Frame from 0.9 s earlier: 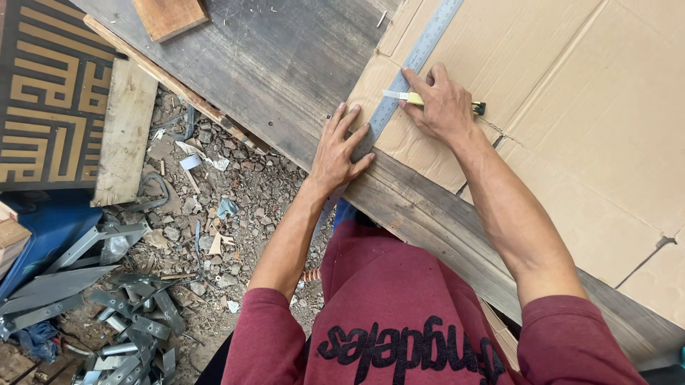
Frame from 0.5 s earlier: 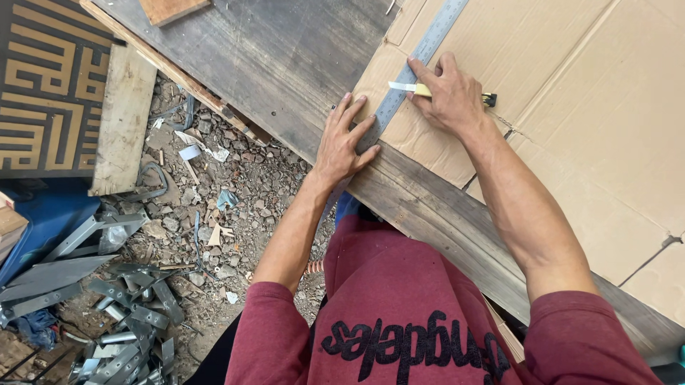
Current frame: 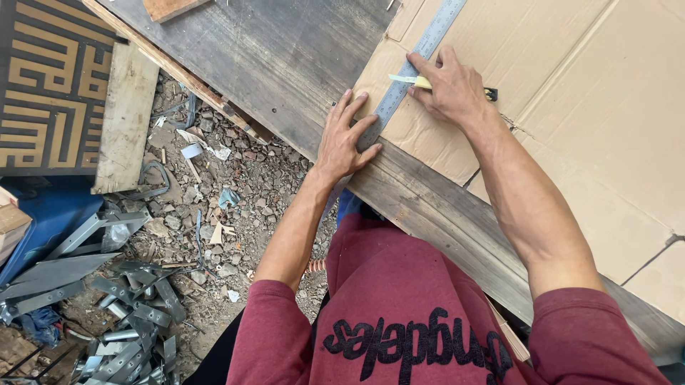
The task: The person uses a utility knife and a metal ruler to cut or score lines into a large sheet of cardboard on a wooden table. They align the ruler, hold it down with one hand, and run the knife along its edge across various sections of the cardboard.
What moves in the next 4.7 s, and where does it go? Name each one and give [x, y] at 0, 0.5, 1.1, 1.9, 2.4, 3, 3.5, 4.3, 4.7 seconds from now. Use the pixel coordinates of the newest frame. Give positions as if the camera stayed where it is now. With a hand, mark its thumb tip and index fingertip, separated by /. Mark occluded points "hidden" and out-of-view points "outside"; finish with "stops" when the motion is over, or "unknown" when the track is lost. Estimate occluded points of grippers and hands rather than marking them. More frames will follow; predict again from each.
long metal ruler: [430, 42] [430, 41] [430, 40] [431, 39] [426, 45] [428, 39] outside outside outside
yellow utility knife: [425, 83] [426, 83] [425, 82] [425, 84] [414, 103] [434, 82] outside outside outside
left hand: [383, 144]/[377, 116] [381, 141]/[374, 113] [379, 143]/[374, 115] [378, 141]/[374, 116] [375, 136]/[374, 119] [381, 129]/[385, 102] [460, 15]/outside outside outside
right hand: [408, 91]/[412, 56] [409, 90]/[412, 55] [407, 91]/[412, 57] [408, 92]/[411, 57] [403, 95]/[399, 77] [426, 84]/[427, 55] outside outside outside

